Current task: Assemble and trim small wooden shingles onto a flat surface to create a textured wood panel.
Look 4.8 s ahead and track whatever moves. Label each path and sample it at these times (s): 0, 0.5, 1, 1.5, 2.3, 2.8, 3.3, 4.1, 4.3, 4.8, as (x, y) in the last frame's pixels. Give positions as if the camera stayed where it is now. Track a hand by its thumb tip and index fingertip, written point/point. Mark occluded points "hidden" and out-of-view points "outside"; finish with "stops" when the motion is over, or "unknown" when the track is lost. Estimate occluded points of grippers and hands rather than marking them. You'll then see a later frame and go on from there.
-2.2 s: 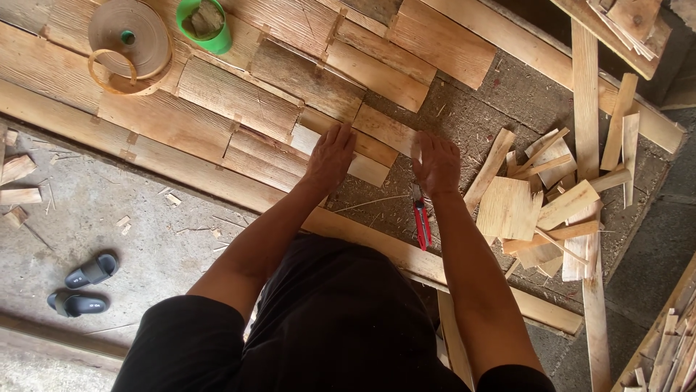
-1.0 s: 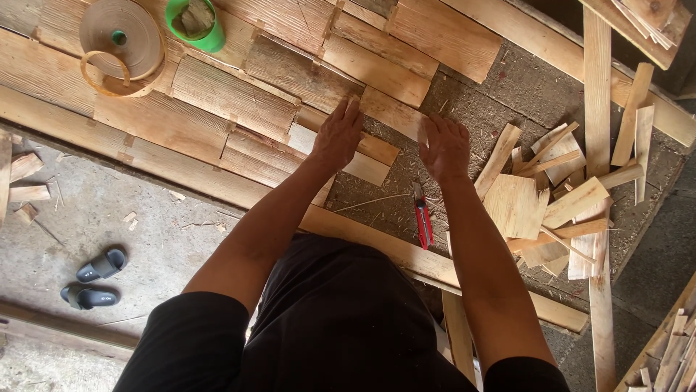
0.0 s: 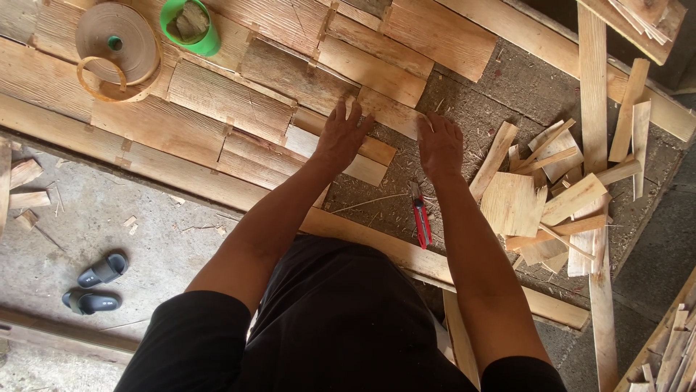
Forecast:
red utility knife: (421, 218) (421, 218) (420, 210) (419, 202) (420, 217) (420, 211) (423, 227) (480, 233) (517, 253) (597, 242)
left hand: (361, 139)/(372, 112) (360, 138)/(371, 112) (361, 137)/(371, 110) (361, 136)/(373, 111) (362, 135)/(373, 114) (378, 146)/(376, 127) (351, 210)/(355, 207) (378, 243)/(381, 228) (381, 245)/(392, 222) (391, 251)/(409, 216)
right hand: (421, 137)/(420, 117) (420, 157)/(413, 133) (411, 169)/(410, 130) (412, 206)/(431, 185) (412, 230)/(429, 220) (419, 224)/(426, 224) (409, 227)/(409, 232) (459, 237)/(469, 236) (499, 254)/(511, 248) (585, 243)/(586, 242)

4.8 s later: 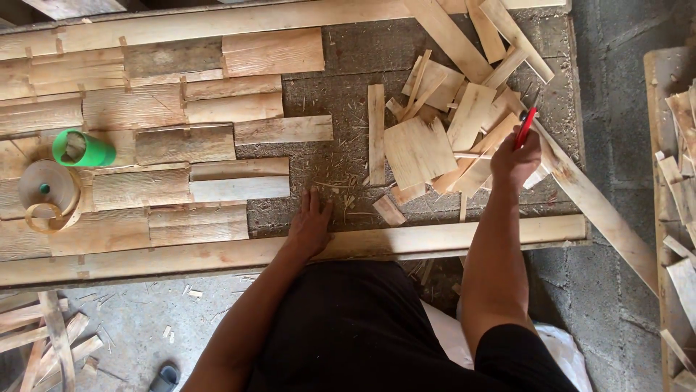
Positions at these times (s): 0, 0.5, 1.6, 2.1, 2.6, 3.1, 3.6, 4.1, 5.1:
red utility knife: (525, 125) (529, 54) (574, 42) (599, 26) (576, 56) (437, 168) (365, 177) (338, 175) (368, 159)
narrow tan wooden strip: (518, 40) (518, 37) (559, 23) (564, 47) (546, 50) (410, 137) (310, 174) (255, 177) (303, 165)
pale wooden strip: (503, 70) (503, 70) (525, 67) (540, 42) (472, 79) (399, 119) stops
left hand: (332, 237)/(330, 198) (338, 236)/(334, 199) (337, 232)/(332, 196) (338, 233)/(332, 197) (338, 226)/(332, 196) (351, 175)/(347, 188) (300, 172)/(301, 169) (251, 183)/(250, 185) (294, 175)/(296, 178)
right hand: (517, 133)/(517, 131) (506, 79)/(526, 74) (537, 52)/(551, 51) (558, 31)/(562, 27) (564, 49)/(560, 55) (423, 160)/(423, 156) (346, 187)/(344, 180) (342, 181)/(335, 161) (349, 166)/(356, 161)

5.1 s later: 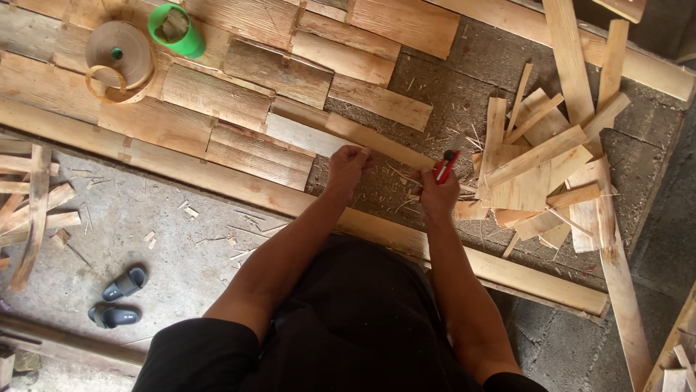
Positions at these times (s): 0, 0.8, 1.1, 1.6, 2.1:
red utility knife: (446, 168) (440, 136) stops
narrow tan wooden strip: (381, 144) (378, 121) stops
left hand: (366, 149)/(365, 152) (351, 148)/(336, 118) stops
right hand: (424, 166)/(432, 163) (420, 138)/(428, 136) (421, 137)/(431, 136) (424, 144)/(432, 143) (425, 145)/(432, 144)

